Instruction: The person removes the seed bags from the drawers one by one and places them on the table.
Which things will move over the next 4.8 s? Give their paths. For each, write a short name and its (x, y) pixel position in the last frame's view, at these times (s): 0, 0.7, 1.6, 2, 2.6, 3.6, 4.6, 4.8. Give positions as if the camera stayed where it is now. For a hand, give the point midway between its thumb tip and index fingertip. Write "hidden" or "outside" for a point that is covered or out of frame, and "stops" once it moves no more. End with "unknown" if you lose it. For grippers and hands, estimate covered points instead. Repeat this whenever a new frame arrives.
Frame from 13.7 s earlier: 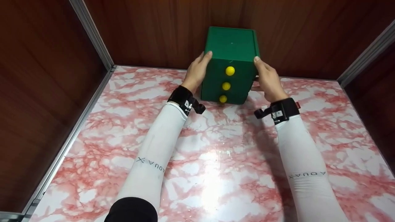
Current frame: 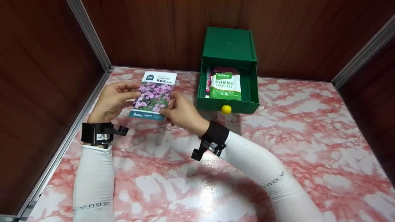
purple flower seed packet: (153, 95) (170, 106) (183, 106) stops
left hand: (144, 88) (161, 100) (176, 101) (176, 101) (176, 102) (178, 97) (190, 75) (197, 71)
right hand: (167, 102) (184, 111) (198, 112) (199, 111) (198, 108) (199, 109) (210, 114) (225, 96)

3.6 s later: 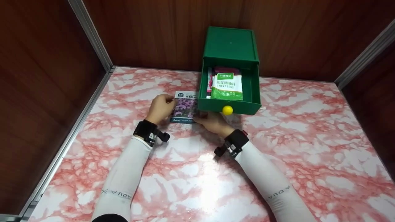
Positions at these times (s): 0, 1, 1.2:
left hand: (179, 97) (191, 75) (198, 72)
right hand: (200, 109) (211, 115) (227, 96)

